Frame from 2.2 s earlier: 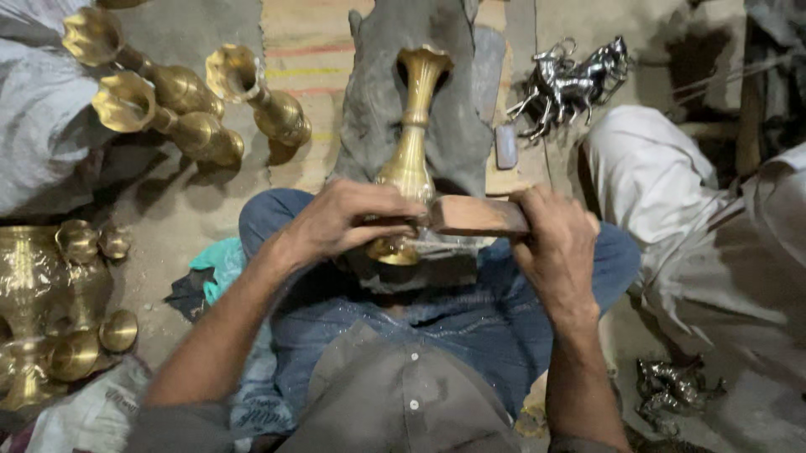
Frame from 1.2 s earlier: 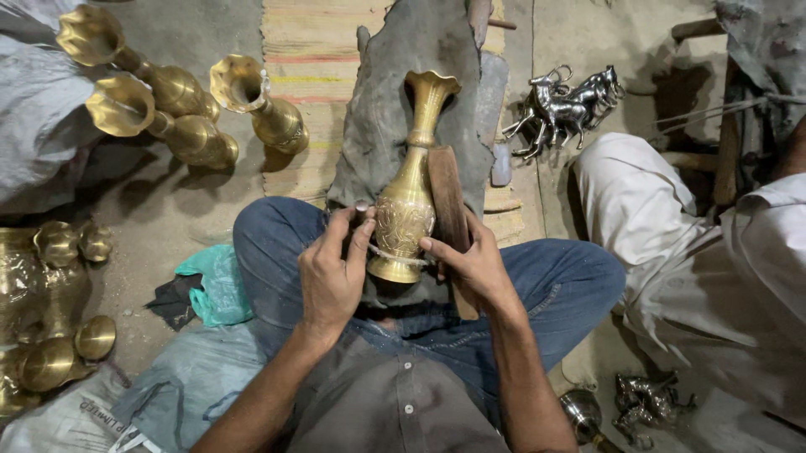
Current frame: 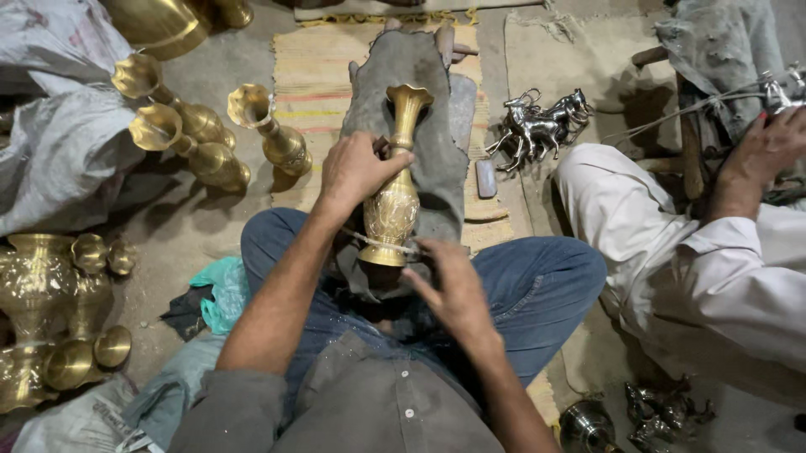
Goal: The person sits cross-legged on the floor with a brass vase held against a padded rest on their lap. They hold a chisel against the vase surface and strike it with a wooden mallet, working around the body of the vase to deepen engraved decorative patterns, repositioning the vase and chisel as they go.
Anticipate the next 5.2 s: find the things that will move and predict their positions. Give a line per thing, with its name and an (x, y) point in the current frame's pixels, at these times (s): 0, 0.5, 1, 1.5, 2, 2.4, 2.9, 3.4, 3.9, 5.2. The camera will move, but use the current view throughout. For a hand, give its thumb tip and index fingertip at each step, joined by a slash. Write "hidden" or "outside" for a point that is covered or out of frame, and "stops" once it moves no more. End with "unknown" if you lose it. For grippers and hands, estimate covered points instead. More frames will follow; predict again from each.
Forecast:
engraved brass vase: (398, 176) (395, 180) (394, 182) (391, 179) (385, 175) (386, 178) (216, 175) (163, 208) (179, 204) (179, 204)
engraved brass vase: (273, 133) (273, 133) (273, 133) (273, 133) (273, 133) (273, 133) (273, 133) (273, 133) (273, 133) (402, 170)
small metal chisel: (380, 146) (382, 150) (379, 150) (375, 151) (364, 146) (365, 153) (192, 204) hidden hidden hidden
thin white rope loop: (393, 247) (394, 254) (393, 263) (391, 259) (390, 257) (390, 253) (383, 247) (371, 246) (373, 245) (391, 270)
left hand: (417, 155)/(383, 154) (416, 155)/(388, 156) (413, 157)/(383, 156) (405, 152)/(389, 154) (400, 139)/(397, 150) (403, 145)/(388, 154) (236, 174)/(203, 164) (160, 179)/(133, 190) (182, 187)/(151, 199) (413, 127)/(400, 122)
right hand: (410, 274)/(422, 242) (405, 273)/(412, 266) (389, 272)/(400, 262) (387, 273)/(394, 256) (386, 276)/(384, 257) (379, 267)/(386, 243) (389, 259)/(393, 247) (387, 258)/(386, 245) (387, 259)/(386, 246) (393, 301)/(386, 274)

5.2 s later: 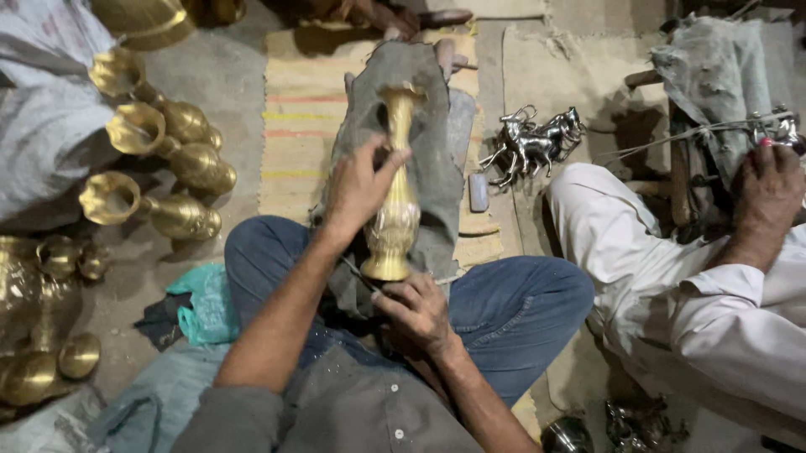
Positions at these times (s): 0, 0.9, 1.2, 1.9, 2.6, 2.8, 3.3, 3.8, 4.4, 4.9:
wooden mallet block: hidden (416, 367) (416, 367) (416, 367) (416, 367) (416, 367) (416, 367) (416, 367) (418, 360) (508, 205)
small metal chisel: hidden hidden hidden (346, 219) (337, 208) (340, 202) (348, 195) (361, 170) (427, 176) (437, 184)
thin white rope loop: (382, 292) (380, 270) (371, 268) (377, 244) stops
left hand: (412, 147)/(398, 139) (351, 264)/(343, 255) (322, 244)/(309, 229) (357, 225)/(355, 217) (347, 214)/(342, 194) (349, 210)/(344, 188) (360, 205)/(353, 181) (373, 177)/(367, 153) (429, 192)/(430, 169) (431, 204)/(440, 186)
right hand: (383, 322)/(377, 296) (404, 269)/(418, 251) (396, 250)/(433, 206) (361, 255)/(422, 211) (365, 264)/(412, 200) (365, 256)/(412, 198) (374, 256)/(412, 206) (384, 250)/(414, 205) (408, 369)/(422, 344) (495, 228)/(510, 202)

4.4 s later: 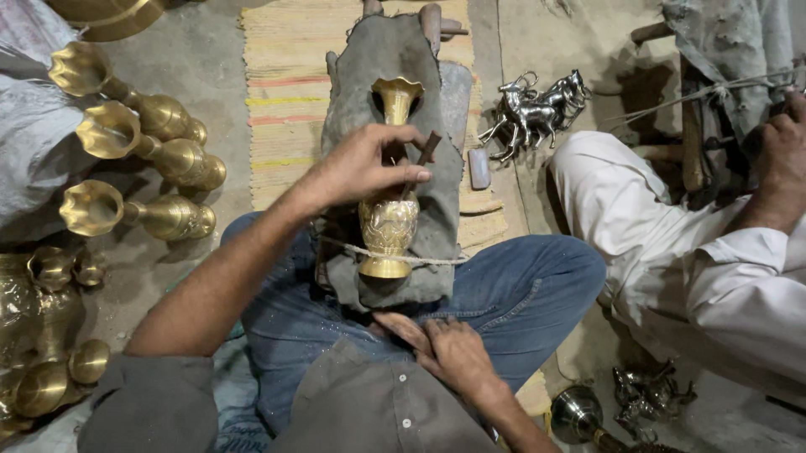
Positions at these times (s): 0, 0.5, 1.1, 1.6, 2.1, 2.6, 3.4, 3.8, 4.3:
wooden mallet block: (426, 345) (511, 184) (512, 177) (528, 161) (518, 173) (473, 200) (522, 154) (508, 164) (515, 145)
small metal chisel: (423, 159) (434, 167) (438, 175) (432, 172) (426, 170) (420, 165) (420, 165) (416, 167) (408, 166)
left hand: (426, 177)/(425, 150) (429, 189)/(437, 167) (430, 195)/(441, 170) (429, 194)/(440, 174) (422, 194)/(434, 172) (415, 185)/(421, 168) (415, 189)/(422, 172) (411, 191)/(419, 174) (402, 191)/(411, 172)
right hand: (416, 353)/(429, 328) (498, 208)/(513, 181) (498, 191)/(507, 179) (505, 192)/(507, 164) (495, 182)/(509, 172) (472, 214)/(473, 183) (491, 174)/(500, 147) (492, 183)/(501, 161) (484, 172)/(492, 152)

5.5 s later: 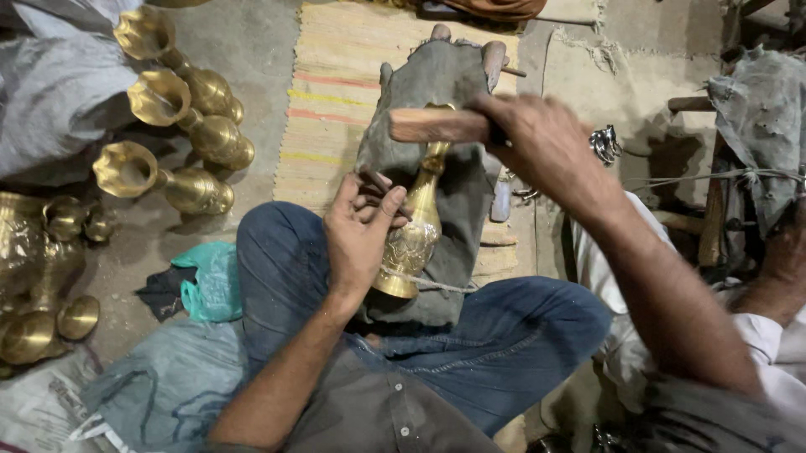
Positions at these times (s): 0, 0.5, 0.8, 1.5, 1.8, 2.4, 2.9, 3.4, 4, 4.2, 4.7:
wooden mallet block: (479, 127) (489, 97) (482, 104) (496, 121) (496, 119) (526, 136) (508, 133) (524, 156) (517, 137) (527, 136) (512, 176)
small metal chisel: (382, 189) (377, 203) (375, 207) (377, 210) (383, 202) (402, 197) (426, 186) (431, 191) (438, 187) (443, 186) (447, 190)
left hand: (400, 191)/(389, 185) (398, 201)/(379, 204) (405, 207)/(388, 204) (409, 206)/(393, 194) (417, 205)/(400, 195) (430, 201)/(413, 188) (444, 205)/(427, 190) (443, 205)/(430, 184) (449, 207)/(437, 187) (452, 208)/(442, 180) (456, 211)/(446, 191)
right hand: (482, 137)/(478, 113) (465, 100)/(462, 91) (457, 97)/(454, 92) (459, 129)/(455, 109) (478, 126)/(479, 106) (505, 133)/(507, 124) (508, 147)/(513, 134) (516, 161)/(518, 140) (510, 170)/(518, 145) (512, 175)/(520, 150) (514, 185)/(521, 167)

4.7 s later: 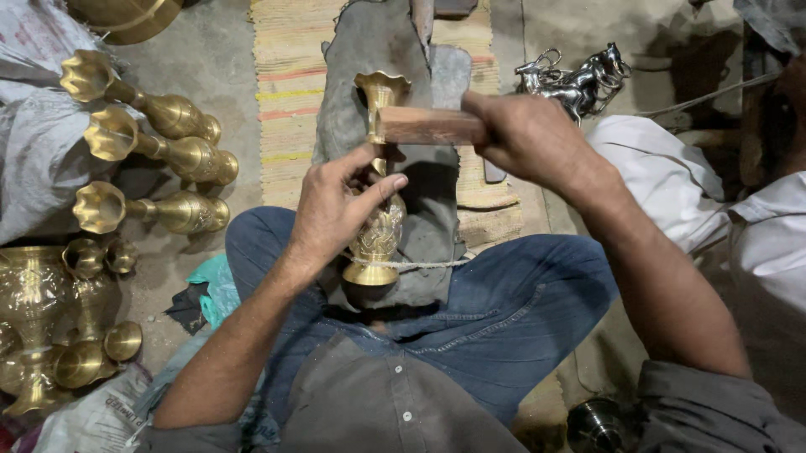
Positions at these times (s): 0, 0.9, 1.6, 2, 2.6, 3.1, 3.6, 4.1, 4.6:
wooden mallet block: (469, 128) (475, 140) (493, 145) (514, 135) (489, 176) (495, 160) (502, 149) (495, 182) (503, 187)
small metal chisel: (389, 161) (396, 172) (400, 185) (402, 182) (395, 198) (402, 193) (398, 198) (386, 215) (380, 219)
left hand: (402, 181)/(390, 162) (406, 190)/(391, 161) (402, 204)/(395, 175) (408, 204)/(400, 170) (406, 213)/(399, 182) (403, 217)/(399, 184) (402, 217)/(397, 184) (401, 224)/(393, 204) (405, 220)/(392, 199)
right hand: (473, 138)/(476, 116) (484, 148)/(485, 127) (487, 160)/(500, 138) (505, 164)/(502, 149) (495, 183)/(500, 159) (503, 176)/(507, 161) (498, 182)/(505, 157) (500, 189)/(500, 161) (499, 187)/(498, 163)

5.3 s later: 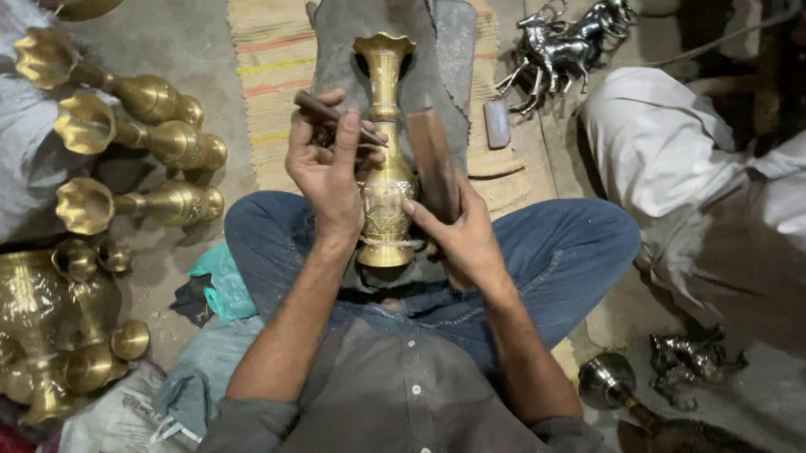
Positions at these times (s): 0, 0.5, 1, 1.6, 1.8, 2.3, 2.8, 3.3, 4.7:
engraved brass vase: (385, 154) (378, 155) (383, 158) (383, 156) (383, 156) (383, 158) (380, 157) (377, 157) (368, 159)
wooden mallet block: (440, 189) (491, 170) (527, 151) (518, 177) (518, 183) (525, 196) (557, 188) (533, 200) (504, 201)
small metal chisel: (340, 120) (414, 173) (421, 178) (426, 174) (427, 175) (423, 184) (425, 190) (422, 196) (400, 215)
left hand: (355, 118)/(345, 97) (411, 199)/(412, 158) (420, 203)/(423, 164) (425, 198)/(432, 161) (426, 200)/(430, 164) (425, 206)/(434, 171) (422, 217)/(437, 182) (416, 220)/(435, 187) (391, 233)/(415, 205)
right hand: (406, 206)/(425, 168) (465, 190)/(495, 165) (514, 178)/(538, 162) (526, 195)/(539, 172) (519, 198)/(536, 175) (528, 220)/(535, 192) (516, 211)/(537, 186) (515, 213)/(527, 199) (515, 196)/(528, 193)

